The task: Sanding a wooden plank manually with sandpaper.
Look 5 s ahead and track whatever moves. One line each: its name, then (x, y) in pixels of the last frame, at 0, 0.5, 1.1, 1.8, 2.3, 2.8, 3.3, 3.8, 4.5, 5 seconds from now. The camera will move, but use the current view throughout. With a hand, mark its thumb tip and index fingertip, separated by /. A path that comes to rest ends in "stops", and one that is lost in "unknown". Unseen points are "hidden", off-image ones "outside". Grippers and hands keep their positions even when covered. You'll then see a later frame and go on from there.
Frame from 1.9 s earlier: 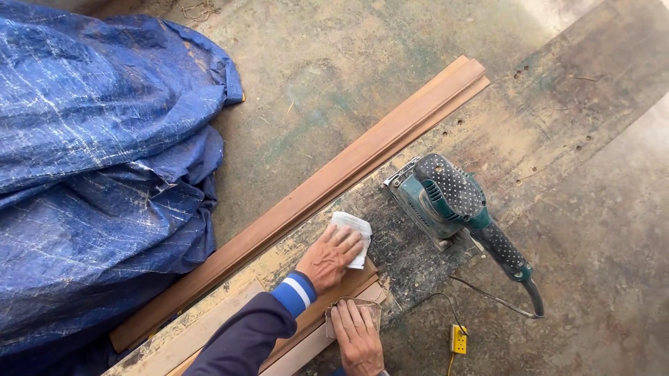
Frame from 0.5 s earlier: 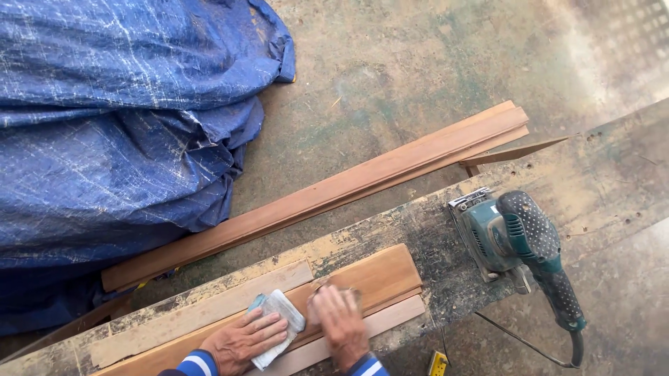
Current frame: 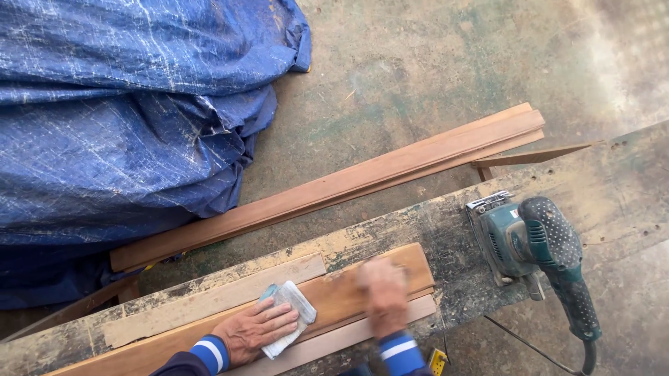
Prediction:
folded brown sandpaper: (383, 277) (423, 267) (393, 280) (406, 301) (430, 287) (392, 295) (212, 349) (219, 367) (277, 333) (278, 313)
white and light blue cloth: (287, 315) (287, 316) (287, 315) (286, 315) (285, 313) (280, 317) (139, 362) (135, 365) (136, 363) (197, 343)
left hand: (269, 340)/(295, 323) (272, 342)/(296, 324) (273, 339)/(297, 321) (272, 340)/(295, 323) (273, 339)/(295, 320) (263, 346)/(287, 325) outside/(149, 368) outside/(145, 369) outside/(146, 368) (191, 369)/(207, 356)
right hand: (377, 280)/(375, 263) (407, 267)/(405, 254) (385, 286)/(388, 268) (396, 308)/(393, 291) (419, 288)/(415, 273) (373, 295)/(385, 277) (205, 361)/(193, 341) (209, 367)/(208, 351) (262, 341)/(256, 323) (261, 327)/(267, 299)

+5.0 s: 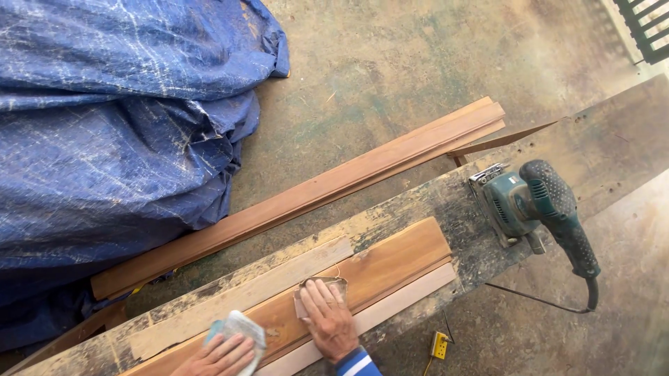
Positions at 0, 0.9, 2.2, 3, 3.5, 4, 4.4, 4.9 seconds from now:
folded brown sandpaper: (320, 296) (483, 270) (484, 271) (411, 243) (435, 231) (404, 252) (435, 225) (381, 256)
white and light blue cloth: (237, 341) (386, 269) (360, 275) (292, 303) stops
left hand: (235, 368)/(252, 351) (387, 305)/(401, 272) (378, 303)/(374, 269) (291, 335)/(303, 302) stops
right hand: (305, 312)/(308, 284) (487, 269)/(486, 258) (492, 272)/(488, 267) (405, 250)/(398, 234) (415, 232)/(416, 228) (400, 252)/(397, 240) (416, 233)/(414, 224) (380, 256)/(375, 243)

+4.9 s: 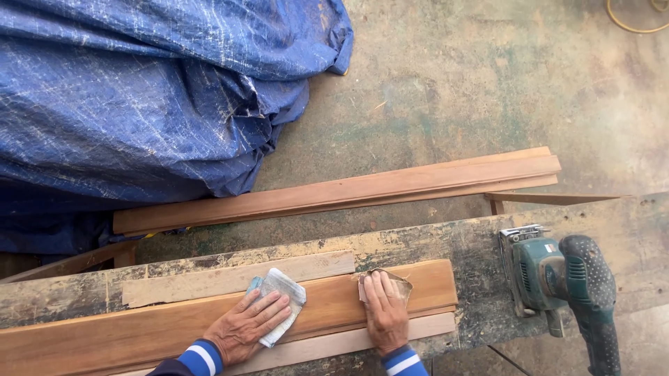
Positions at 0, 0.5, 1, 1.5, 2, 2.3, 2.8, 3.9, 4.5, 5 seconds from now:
folded brown sandpaper: (385, 286) (398, 282) (466, 346) (452, 363) (450, 371) (455, 366) hidden (331, 322) (328, 292) (334, 284)
white and light blue cloth: (277, 303) (277, 304) (420, 274) (452, 275) (439, 284) (405, 309) (444, 285) (95, 328) (96, 336) (100, 338)
left hand: (271, 336)/(289, 308) (272, 338)/(293, 309) (406, 306)/(431, 283) (444, 304)/(463, 279) (430, 319)/(453, 292) (395, 340)/(423, 320) (442, 316)/(456, 292) (138, 348)/(114, 319) (148, 324)/(104, 321) (152, 323)/(106, 321)
right hand: (384, 285)/(382, 270) (391, 288)/(385, 270) (464, 353)/(470, 339) (450, 372)/(455, 354) (450, 375)/(454, 359) outside/(462, 361) unknown

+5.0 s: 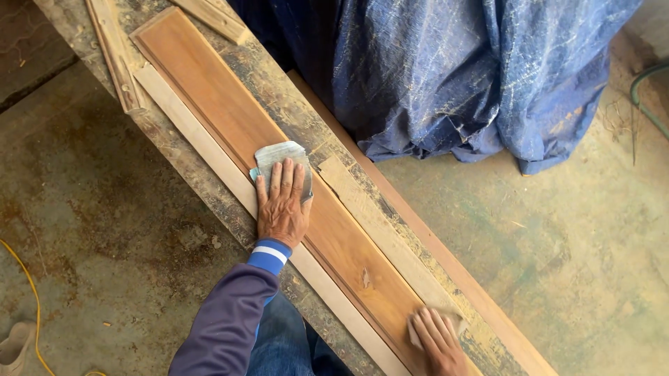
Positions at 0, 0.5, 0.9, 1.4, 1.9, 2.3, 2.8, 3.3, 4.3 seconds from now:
folded brown sandpaper: (435, 327) (352, 243) (380, 293) (326, 246) (294, 187) (320, 232) (329, 261) (341, 282) (338, 267)
white and light blue cloth: (282, 169) (283, 175) (262, 127) (251, 118) stops
left hand: (311, 198)/(299, 165) (310, 203)/(298, 168) (282, 162)/(280, 127) (269, 152)/(270, 115) stops
right hand: (418, 334)/(413, 310) (343, 262)/(332, 233) (363, 308)/(361, 283) (314, 261)/(309, 230) (282, 207)/(284, 177) (300, 237)/(308, 213) (311, 261)/(318, 239) (322, 274)/(329, 255) (313, 264)/(324, 242)

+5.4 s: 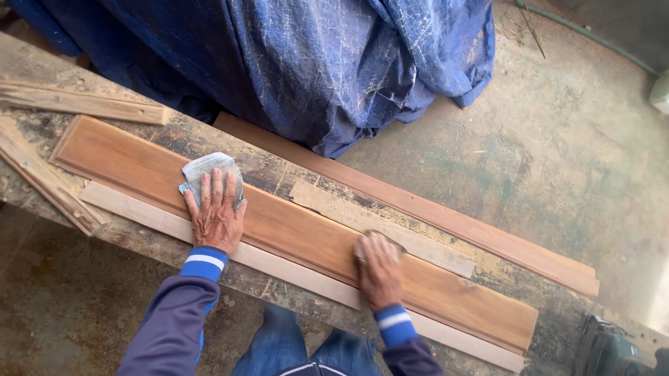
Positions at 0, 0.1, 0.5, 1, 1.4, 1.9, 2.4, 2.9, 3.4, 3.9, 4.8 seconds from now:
folded brown sandpaper: (380, 247) (428, 277) (386, 279) (407, 287) (439, 297) (413, 274) (395, 252) (490, 302) (493, 300) (495, 299) (433, 297)
white and light blue cloth: (212, 179) (219, 187) (289, 225) (292, 227) (292, 225) (290, 224) (290, 228) (413, 269) (463, 297) (452, 303) (333, 238)
left hand: (246, 204)/(232, 174) (256, 210)/(239, 182) (323, 241)/(306, 217) (324, 240)/(306, 216) (324, 238)/(305, 213) (323, 239)/(303, 214) (324, 241)/(304, 217) (425, 296)/(422, 265) (461, 323)/(465, 298) (450, 323)/(448, 291) (357, 258)/(348, 231)
right hand: (364, 261)/(364, 238) (413, 283)/(411, 263) (378, 303)/(372, 279) (400, 303)/(390, 284) (428, 307)/(417, 292) (401, 289)/(392, 270) (384, 268)/(381, 246) (463, 296)/(464, 286) (479, 297)/(481, 293) (481, 305)/(485, 292) (435, 315)/(419, 296)

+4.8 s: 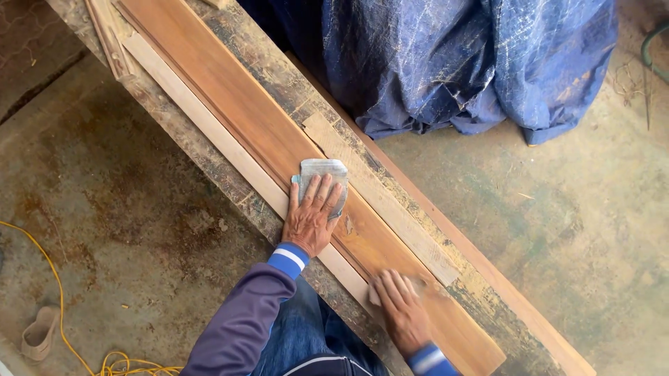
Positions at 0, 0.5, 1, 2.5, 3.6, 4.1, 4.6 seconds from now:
folded brown sandpaper: (395, 289) (391, 291) (391, 291) (387, 305) (389, 313) (382, 305) (372, 294)
white and light blue cloth: (322, 185) (320, 185) (321, 184) (326, 182) (324, 183) (320, 185) (288, 141)
left hand: (337, 216)/(339, 184) (337, 215)/(339, 184) (337, 216)/(338, 183) (340, 217)/(341, 185) (336, 216)/(340, 186) (335, 216)/(337, 186) (298, 177)/(307, 146)
right hand: (390, 308)/(381, 280) (381, 313)/(373, 285) (383, 310)/(375, 282) (390, 324)/(388, 293) (392, 339)/(396, 311) (384, 327)/(384, 295) (364, 308)/(371, 280)

